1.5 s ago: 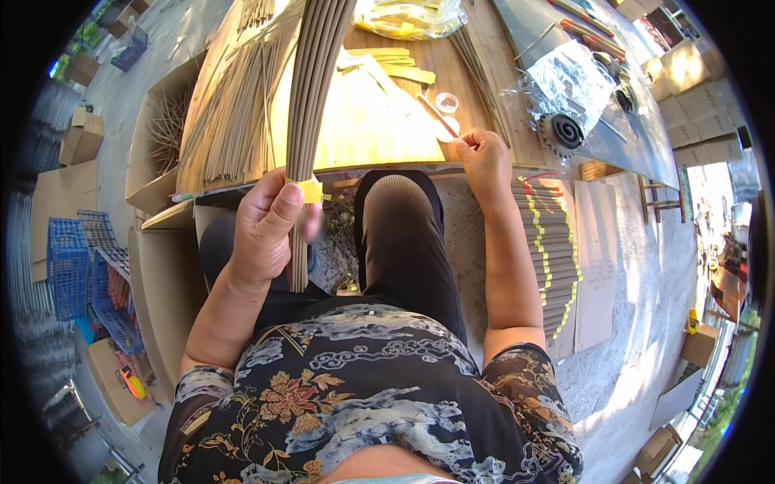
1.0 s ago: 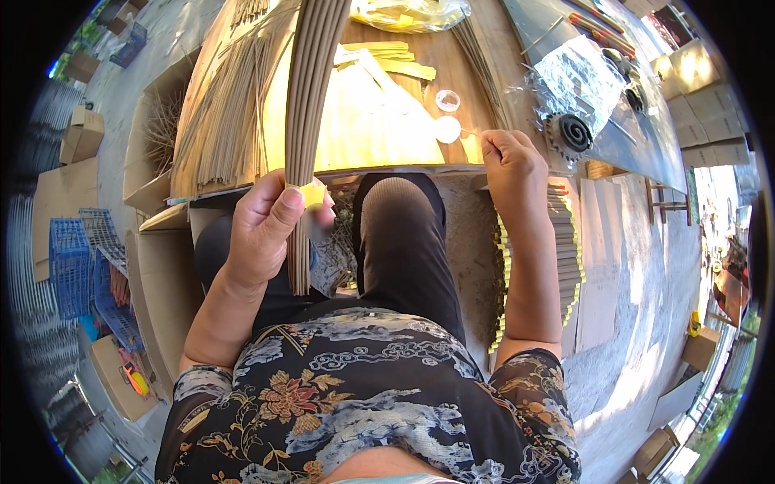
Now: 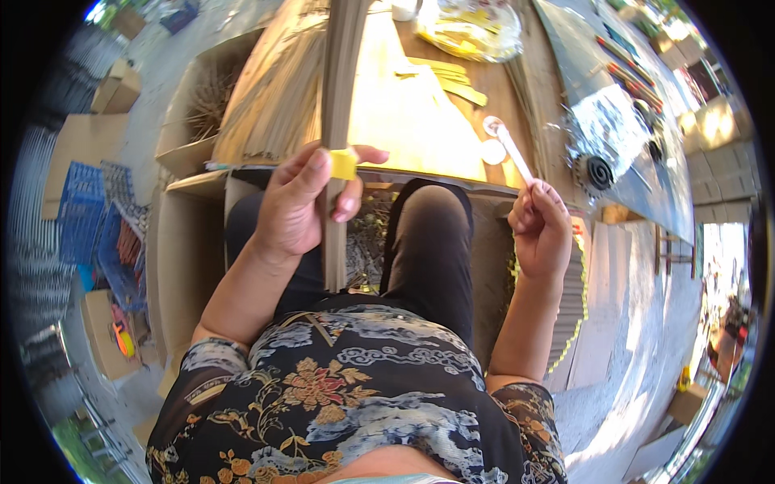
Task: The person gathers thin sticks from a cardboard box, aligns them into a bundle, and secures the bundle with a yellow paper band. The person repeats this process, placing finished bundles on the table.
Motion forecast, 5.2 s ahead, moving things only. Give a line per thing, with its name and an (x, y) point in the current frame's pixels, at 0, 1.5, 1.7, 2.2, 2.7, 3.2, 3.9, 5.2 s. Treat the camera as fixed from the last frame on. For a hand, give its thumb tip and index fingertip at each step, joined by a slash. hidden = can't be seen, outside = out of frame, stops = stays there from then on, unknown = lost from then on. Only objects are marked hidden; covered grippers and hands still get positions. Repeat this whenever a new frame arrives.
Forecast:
bundle of thin brown sticks: (335, 121) (250, 170) (252, 170) (256, 167) (276, 148) (309, 119) (331, 168) (290, 169)
flat wooden glue spatula: (515, 154) (326, 224) (329, 211) (334, 207) (379, 186) (498, 147) (492, 151) (492, 151)
yellow paper band: (343, 163) (260, 216) (260, 215) (266, 210) (284, 189) (312, 169) (334, 214) (287, 220)
left hand: (316, 152)/(357, 145) (231, 203)/(281, 205) (232, 204)/(282, 200) (236, 192)/(288, 189) (253, 176)/(307, 179) (287, 157)/(330, 165) (304, 213)/(345, 196) (259, 202)/(308, 213)
right hand: (536, 188)/(531, 187) (386, 226)/(378, 230) (391, 221)/(383, 222) (398, 244)/(398, 230) (442, 227)/(443, 215) (506, 167)/(511, 162) (317, 232)/(312, 178) (300, 213)/(284, 194)

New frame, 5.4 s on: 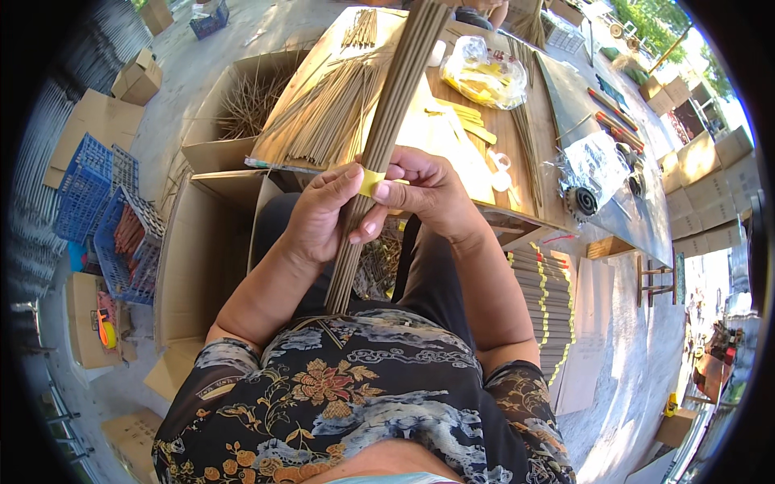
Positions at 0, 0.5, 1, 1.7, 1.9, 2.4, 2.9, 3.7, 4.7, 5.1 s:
bundle of thin brown sticks: (380, 145) (345, 119) (348, 178) (342, 204) (345, 202) (345, 210) (339, 199) (343, 201) (343, 212) (346, 197)
yellow paper band: (371, 183) (354, 139) hidden hidden hidden (366, 250) hidden hidden hidden hidden
left hand: (351, 165)/(390, 176) (330, 130)/(348, 104) (311, 111)/(320, 93) (288, 80)/(302, 80) (285, 76)/(299, 83) (311, 84)/(325, 86) (249, 81)/(302, 56) (296, 94)/(303, 87) (307, 100)/(314, 103) (222, 91)/(275, 69)
right hand: (384, 189)/(363, 165) (352, 191)/(355, 153) (334, 199)/(347, 161) (319, 215)/(338, 220) (325, 210)/(345, 207) (311, 209)/(327, 204) (315, 188)/(324, 186) (321, 193)/(340, 184) (318, 203)/(324, 194) (319, 190)/(325, 185)

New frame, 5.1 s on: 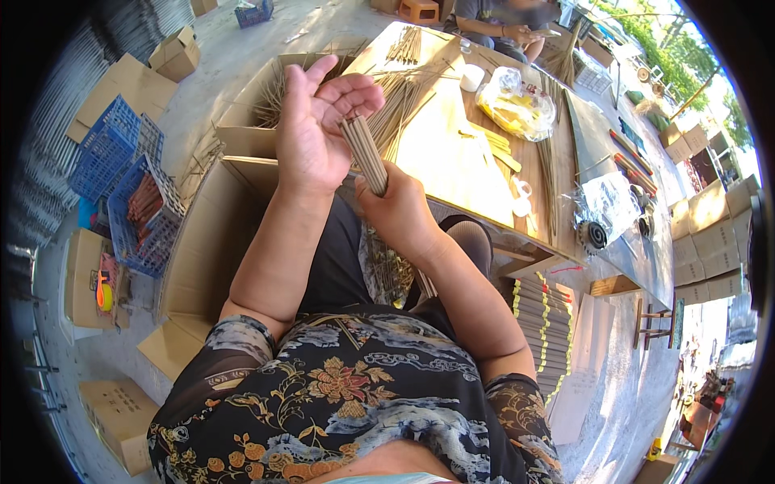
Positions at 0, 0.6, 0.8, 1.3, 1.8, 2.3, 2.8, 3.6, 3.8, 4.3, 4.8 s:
bundle of thin brown sticks: (385, 196) (388, 178) (395, 168) (351, 188) (348, 273) (346, 294) (346, 284) (336, 227) (330, 230) (325, 235) (332, 235)
yellow paper band: hidden hidden hidden hidden (316, 294) (313, 320) (314, 310) (310, 251) (307, 248) (302, 255) (308, 255)
yellow paper band: hidden hidden hidden hidden hidden hidden hidden (468, 152) (437, 173) (428, 189) (460, 163)
left hand: (296, 72)/(346, 65) (417, 134)/(414, 133) (431, 133)/(428, 131) (412, 165)/(405, 141) (430, 261)/(429, 251) (411, 226)/(415, 254) (399, 223)/(399, 248) (372, 180)/(373, 203) (370, 180)/(371, 203) (363, 181)/(365, 204) (373, 184)/(376, 207)
right hand: (362, 185)/(367, 183) (369, 183)/(380, 159) (365, 188)/(377, 156) (422, 195)/(448, 144) (419, 210)/(428, 214) (412, 209)/(409, 225) (402, 237)/(399, 216) (447, 166)/(464, 164) (425, 202)/(444, 190) (441, 200)/(443, 195) (456, 168)/(456, 166)

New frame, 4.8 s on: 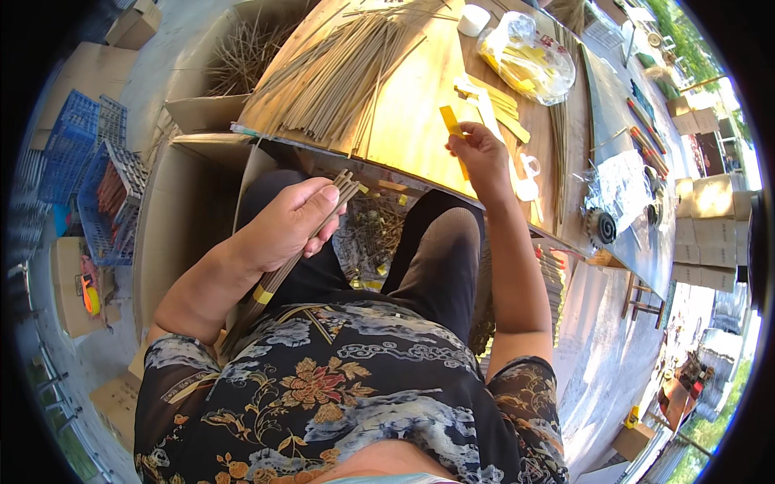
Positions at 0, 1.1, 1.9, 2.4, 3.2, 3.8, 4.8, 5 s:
bundle of thin brown sticks: (288, 264) (282, 317) (285, 318) (289, 318) (316, 336) (327, 336) (324, 330) (324, 329)
yellow paper band: (263, 295) (259, 347) hidden hidden hidden hidden hidden hidden
yellow paper band: (455, 133) (339, 247) (341, 252) (343, 253) (356, 271) (367, 275) (375, 284) (376, 284)
left hand: (336, 188)/(342, 214) (328, 248)/(348, 252) (325, 256)/(353, 263) (325, 254)/(352, 265) (358, 300)/(378, 246) (373, 304)/(369, 227) (359, 284)/(365, 224) (360, 286)/(363, 224)
right hand: (450, 140)/(450, 136) (341, 256)/(349, 270) (342, 267)/(354, 278) (347, 260)/(363, 265) (375, 306)/(367, 298) (384, 314)/(373, 291) (373, 307)/(389, 307) (371, 307)/(387, 306)

